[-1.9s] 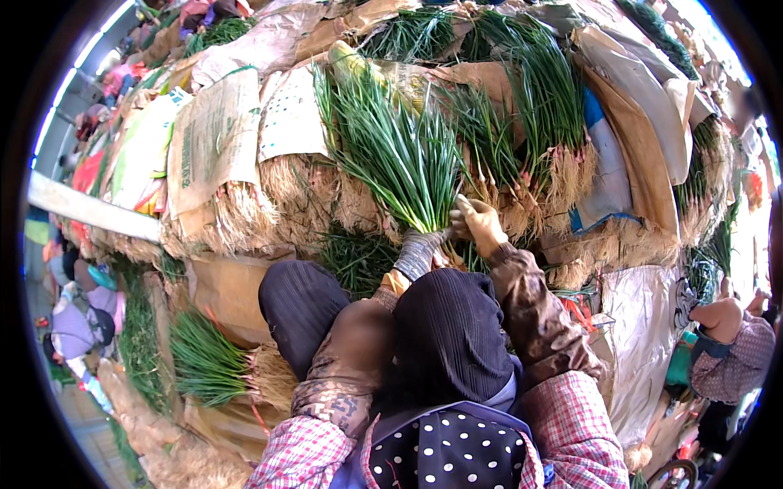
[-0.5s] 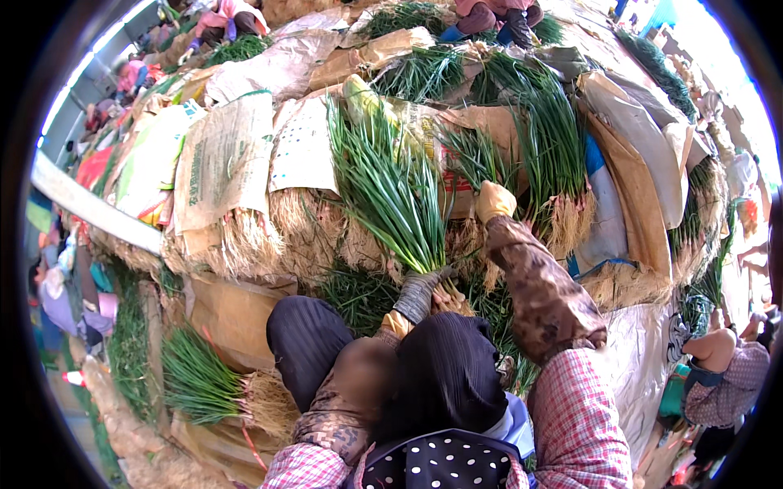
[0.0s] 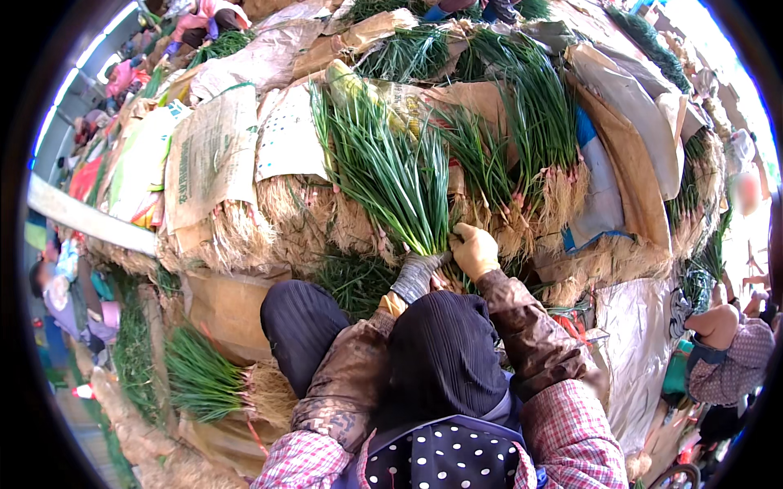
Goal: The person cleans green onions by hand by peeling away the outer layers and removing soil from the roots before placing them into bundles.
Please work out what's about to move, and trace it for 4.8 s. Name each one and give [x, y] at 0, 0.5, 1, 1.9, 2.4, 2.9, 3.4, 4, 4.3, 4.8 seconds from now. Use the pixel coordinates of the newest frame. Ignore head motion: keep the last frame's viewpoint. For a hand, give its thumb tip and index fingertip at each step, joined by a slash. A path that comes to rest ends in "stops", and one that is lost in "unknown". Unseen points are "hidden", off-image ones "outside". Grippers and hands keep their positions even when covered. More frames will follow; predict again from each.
single green onion: hidden hidden hidden hidden [480, 194] [457, 206] [452, 230] hidden hidden hidden
left hand: [449, 252]/[443, 259] [448, 251]/[445, 243] [443, 249]/[443, 240] [441, 253]/[436, 249] [448, 252]/[445, 242] [441, 248]/[441, 239] [436, 253]/[434, 247] [435, 238]/[439, 226] [446, 247]/[454, 245] [437, 252]/[430, 240]
right hand: [452, 238]/[458, 233] [486, 221]/[496, 217] [462, 264]/[457, 259] [471, 246]/[486, 236] [473, 212]/[468, 217] [454, 224]/[444, 222] [454, 257]/[459, 260] [483, 259]/[484, 260] [465, 282]/[460, 276] [444, 235]/[444, 237]

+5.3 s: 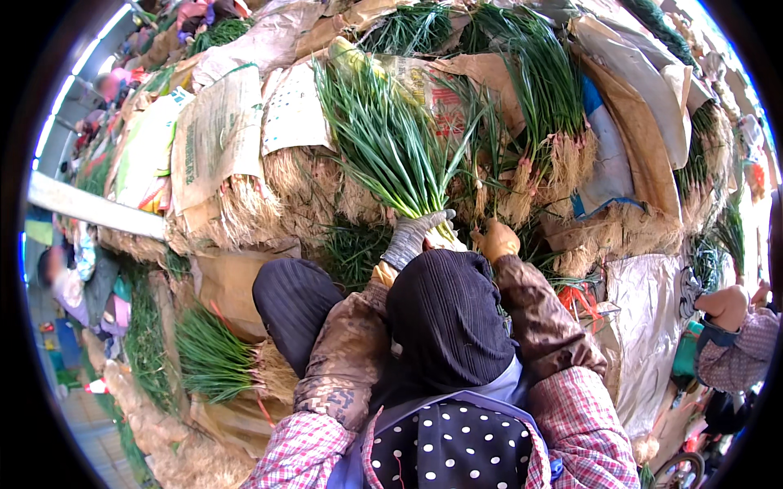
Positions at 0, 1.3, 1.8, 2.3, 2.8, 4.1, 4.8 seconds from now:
bunch of green onions: [399, 159] [412, 161] [403, 163] [406, 166] [375, 158] [411, 165] [408, 158]
left hand: [447, 216]/[444, 211] [447, 221]/[442, 211] [445, 219]/[440, 217] [450, 225]/[442, 218] [405, 205]/[408, 187] [450, 223]/[447, 214] [451, 217]/[453, 208]
right hand: [474, 237]/[485, 235] [454, 200]/[456, 204] [446, 209]/[456, 204] [473, 183]/[477, 172] [506, 196]/[513, 196] [458, 220]/[450, 222] [487, 193]/[498, 195]

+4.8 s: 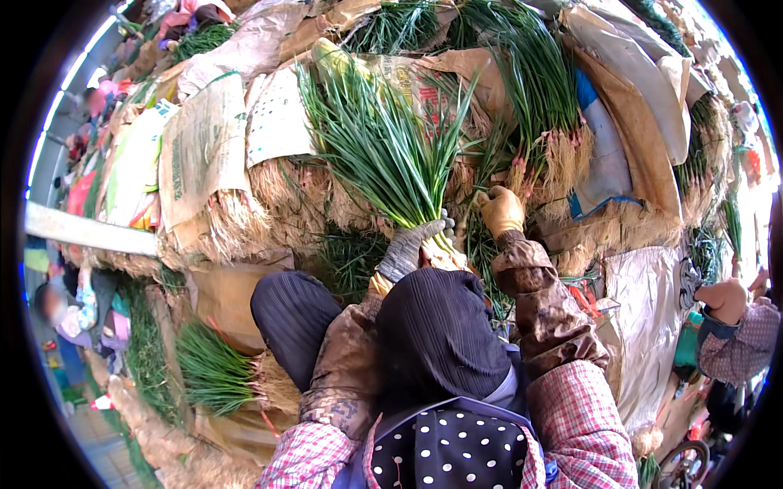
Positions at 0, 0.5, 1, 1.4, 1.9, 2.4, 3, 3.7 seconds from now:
bunch of green onions: [396, 164] [403, 160] [397, 166] [389, 169] [368, 166] [436, 147] [397, 176] [248, 153]
left hand: [443, 224]/[445, 214] [443, 223]/[443, 210] [441, 229]/[439, 227] [422, 206]/[434, 198] [393, 181]/[417, 167] [451, 215]/[448, 206] [450, 207]/[445, 197] [227, 138]/[229, 132]
right hand: [480, 195]/[491, 196] [465, 192]/[481, 195] [452, 202]/[460, 204] [471, 198]/[474, 209] [435, 196]/[433, 157] [427, 202]/[438, 192] [464, 240]/[478, 225] [518, 200]/[497, 189]

